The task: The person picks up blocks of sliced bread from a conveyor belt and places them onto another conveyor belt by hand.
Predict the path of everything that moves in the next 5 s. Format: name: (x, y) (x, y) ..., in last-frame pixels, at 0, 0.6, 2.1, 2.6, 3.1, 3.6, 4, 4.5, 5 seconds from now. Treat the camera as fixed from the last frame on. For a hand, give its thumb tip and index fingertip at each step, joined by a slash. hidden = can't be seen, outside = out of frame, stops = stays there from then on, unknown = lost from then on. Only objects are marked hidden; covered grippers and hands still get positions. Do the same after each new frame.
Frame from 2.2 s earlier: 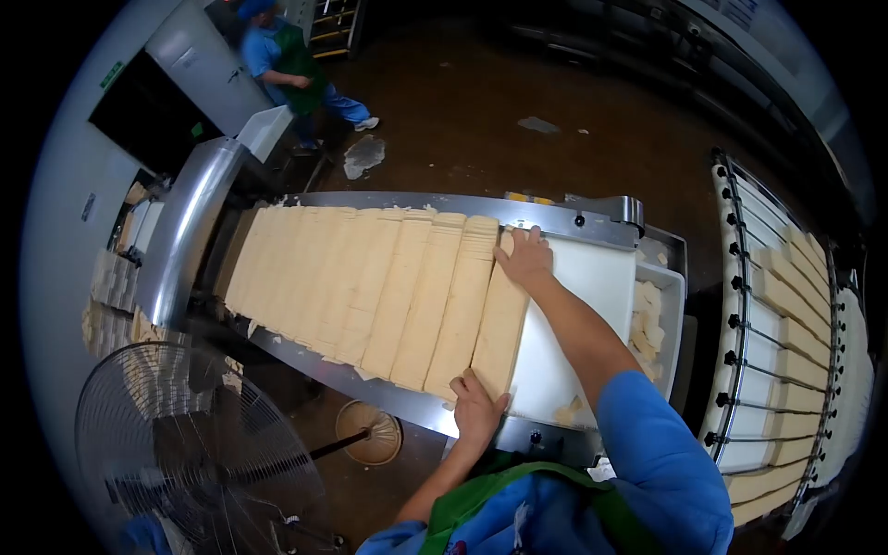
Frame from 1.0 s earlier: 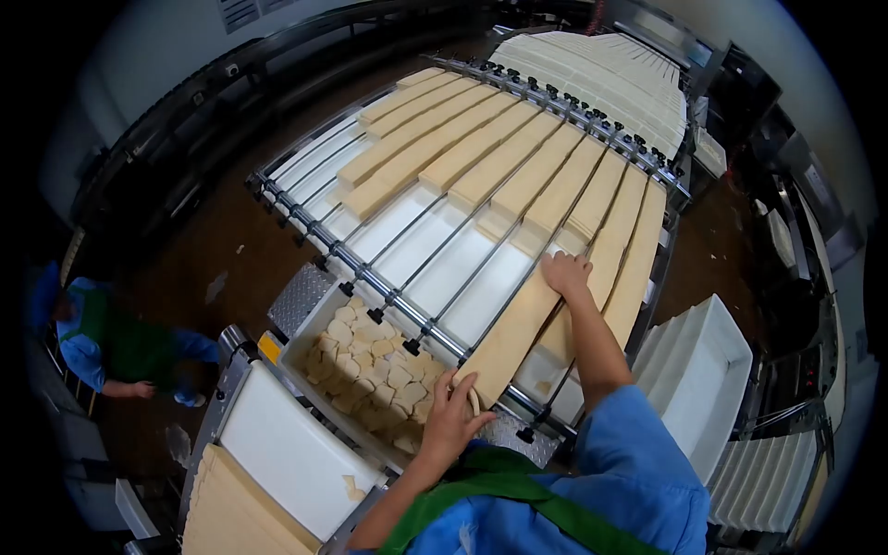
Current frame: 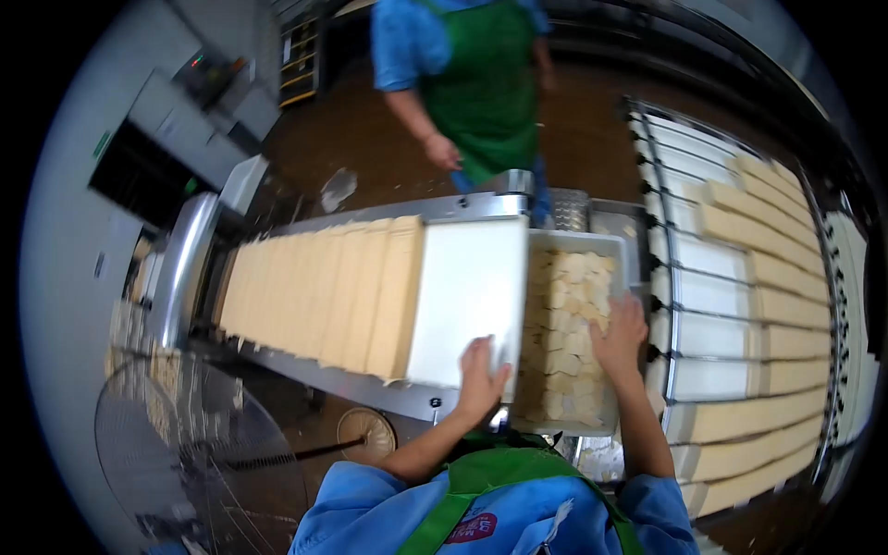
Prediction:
block of sliced bread: (398, 298) (409, 300) (702, 379) (745, 376) (754, 380) stops
block of sliced bread: (352, 296) (352, 296) (352, 296) (352, 296) (352, 296) (380, 298) (447, 298) (616, 297) (707, 248)
left hand: (507, 367)/(490, 338) (404, 370)/(372, 345) (658, 400)/(677, 361) (645, 378)/(659, 347) (396, 365)/(360, 354) (386, 366)/(357, 341) (425, 368)/(405, 334) (542, 333)/(534, 287) (660, 252)/(670, 225)
right hand: (594, 325)/(612, 298) (388, 243)/(404, 224) (753, 371)/(758, 377) (716, 360)/(744, 366) (515, 290)/(537, 262) (373, 243)/(388, 222) (461, 246)/(490, 222) (667, 277)/(700, 290) (742, 257)/(751, 268)

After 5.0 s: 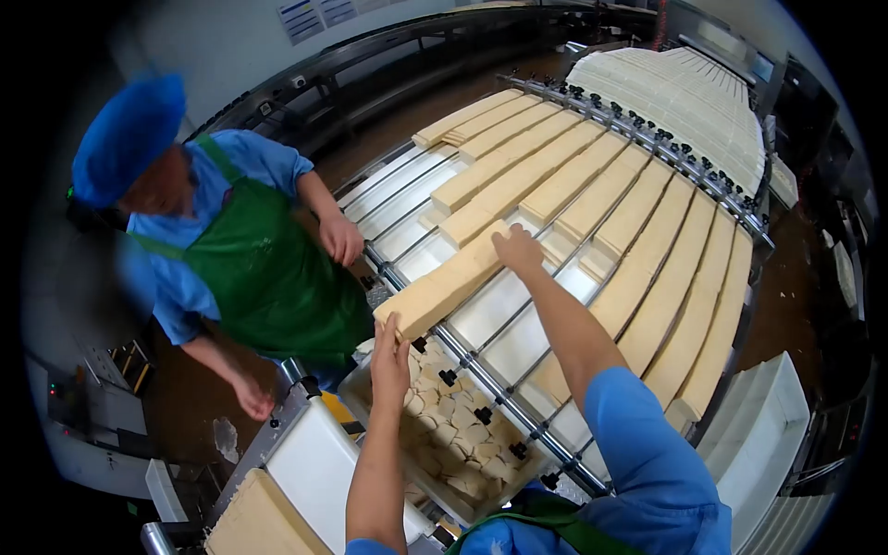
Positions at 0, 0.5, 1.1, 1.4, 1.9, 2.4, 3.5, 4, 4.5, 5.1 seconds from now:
block of sliced bread: (444, 284) (492, 241) stops
block of sliced bread: hidden hidden (282, 541) (282, 541) (279, 538) (303, 527) (524, 337) (545, 310) (582, 289) (582, 289)
bread end slice: hidden hidden hidden hidden hidden hidden (462, 386) (492, 357) (432, 446) hidden
left hand: (404, 342)/(388, 315) (417, 312)/(403, 287) (414, 495)/(383, 481) outside outside outside (479, 403)/(442, 367) (500, 371)/(477, 336) (440, 448)/(418, 430) outside
right hand: (494, 238)/(516, 229) (412, 310)/(406, 294) (420, 304)/(415, 295) (329, 468)/(316, 461) (271, 511)/(255, 489) (276, 486)/(265, 455) (577, 263)/(589, 265) (591, 250)/(605, 244) (515, 331)/(526, 299) (310, 536)/(299, 528)

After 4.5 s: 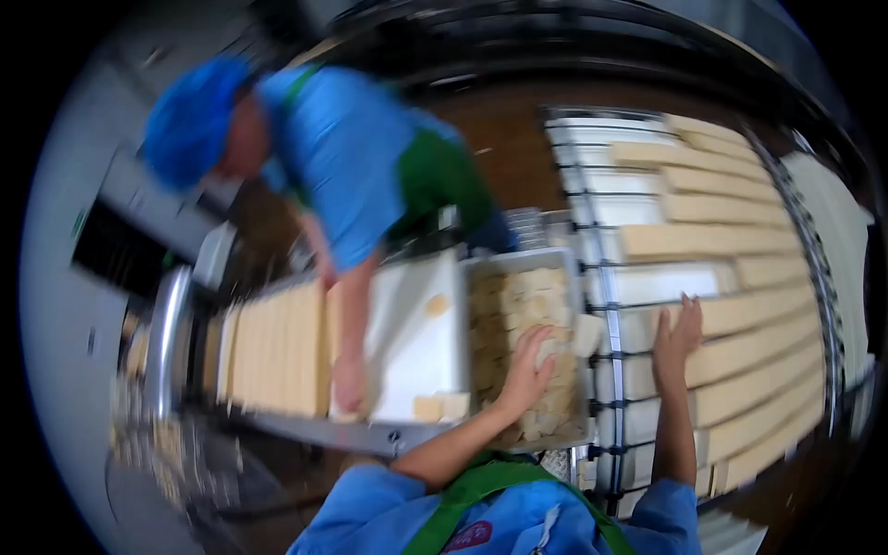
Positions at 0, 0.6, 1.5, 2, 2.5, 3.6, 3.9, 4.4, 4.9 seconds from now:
block of sliced bread: (311, 347) (311, 347) (360, 345) (510, 307) (640, 283) hidden hidden hidden hidden
block of sliced bread: hidden hidden hidden hidden hidden (310, 349) (310, 349) (312, 346) (331, 345)
left hand: (550, 357)/(548, 329) (324, 406)/(300, 404) (349, 399)/(325, 380) (442, 351)/(425, 313) (596, 293)/(599, 259) unknown
right hand: (663, 312)/(686, 295) (360, 358)/(356, 345) (351, 298)/(372, 277) (544, 273)/(591, 274) (711, 260)/(718, 274) unknown

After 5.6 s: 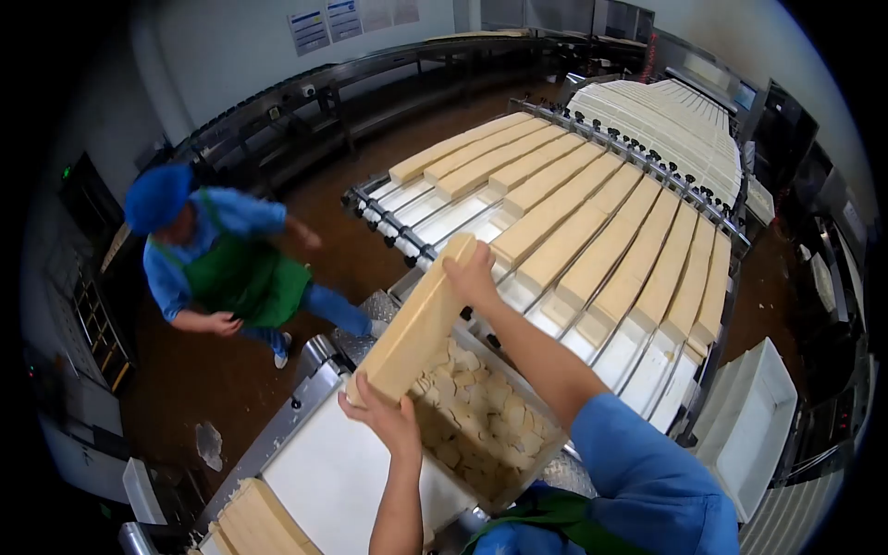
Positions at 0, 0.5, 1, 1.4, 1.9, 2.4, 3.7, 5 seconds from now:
block of sliced bread: (420, 319) (432, 230) (432, 222) (444, 215) (467, 199) (480, 196) (477, 206) (477, 206)
block of sliced bread: (277, 524) (277, 524) (277, 524) (277, 524) (277, 524) (277, 524) (327, 504) (449, 245)
bread end slice: hidden hidden hidden (407, 231) (400, 305) hidden hidden hidden
left hand: (401, 400)/(359, 375) (413, 273)/(386, 239) (394, 252)/(374, 227) (414, 247)/(406, 225) (409, 322)/(390, 307) (393, 553)/(369, 554) (367, 551)/outside (413, 276)/(392, 247)
right hand: (443, 264)/(475, 243) (462, 185)/(482, 187) (469, 191)/(477, 197) (463, 199)/(471, 190) (409, 231)/(416, 211) (413, 234)/(413, 231) (284, 478)/(284, 445) (489, 211)/(500, 213)

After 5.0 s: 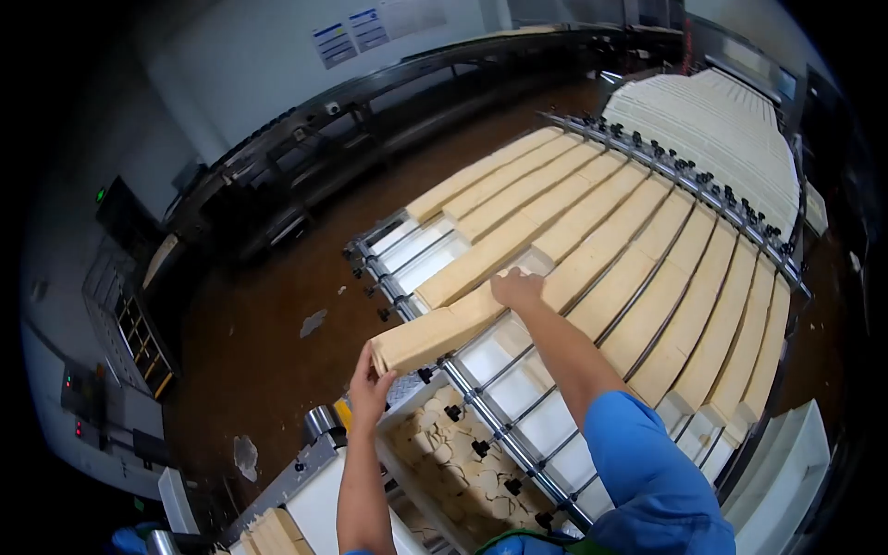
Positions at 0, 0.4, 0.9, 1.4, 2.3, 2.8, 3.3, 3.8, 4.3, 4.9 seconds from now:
block of sliced bread: (441, 330) (471, 305) (484, 296) (517, 280) (576, 281) (576, 281) (576, 281) (576, 281) (576, 281) hidden
block of sliced bread: outside outside outside outside outside (352, 552) outside (694, 515) (717, 488) (727, 460)
bread end slice: (376, 358) (424, 339) (405, 429) hidden hidden hidden hidden hidden hidden hidden
left hand: (394, 375)/(371, 342) (430, 356)/(413, 324) (400, 446)/(385, 427) outside outside outside outside outside (659, 547)/(684, 523) outside/(444, 543)
right hand: (496, 278)/(514, 274) (487, 290)/(504, 263) (426, 342)/(424, 334) (433, 337)/(434, 327) (281, 530)/(277, 508) (344, 503)/(366, 471) (690, 494)/(715, 478) (729, 434)/(735, 425) (728, 424)/(731, 417) (687, 413)/(687, 410)

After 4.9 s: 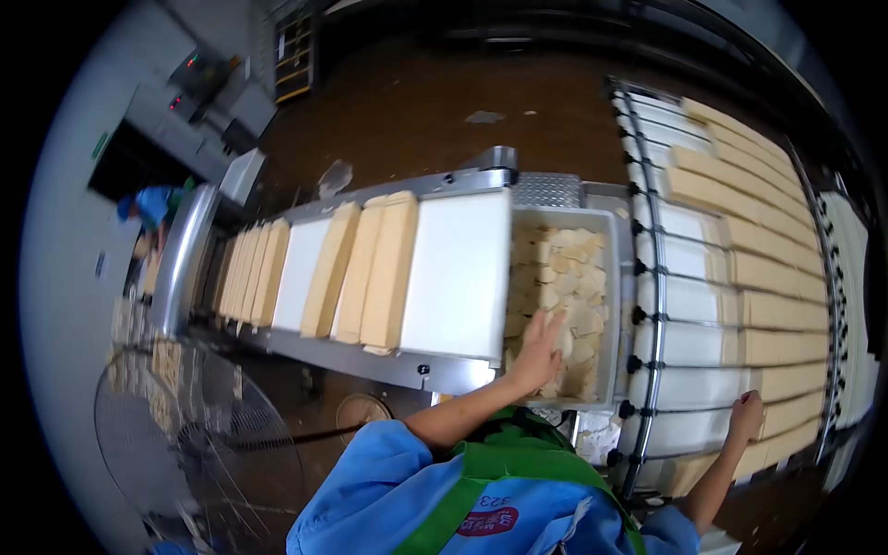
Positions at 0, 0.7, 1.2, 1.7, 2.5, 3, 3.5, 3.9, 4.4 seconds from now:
block of sliced bread: (390, 272) (398, 266) (425, 271) (606, 337) (720, 432) (731, 407) (724, 424) stops
block of sliced bread: (361, 272) (361, 272) (361, 272) (361, 272) (361, 272) (361, 272) (410, 272) (420, 277) (469, 292)
bread end slice: hidden hidden hidden hidden (664, 443) (597, 352) hidden hidden hidden
left hand: (556, 349)/(557, 315) (400, 339)/(370, 320) (412, 336)/(384, 309) (523, 359)/(527, 316) (653, 453)/(681, 439) (592, 370)/(608, 336) (406, 345)/(366, 331) (409, 337)/(375, 319) (431, 341)/(410, 308)
right hand: (742, 400)/(744, 399) (410, 232)/(422, 205) (432, 216)/(464, 196) (666, 327)/(697, 344) (752, 416)/(761, 419) (676, 379)/(679, 379) (499, 272)/(515, 246) (394, 217)/(410, 193) (484, 236)/(524, 226)

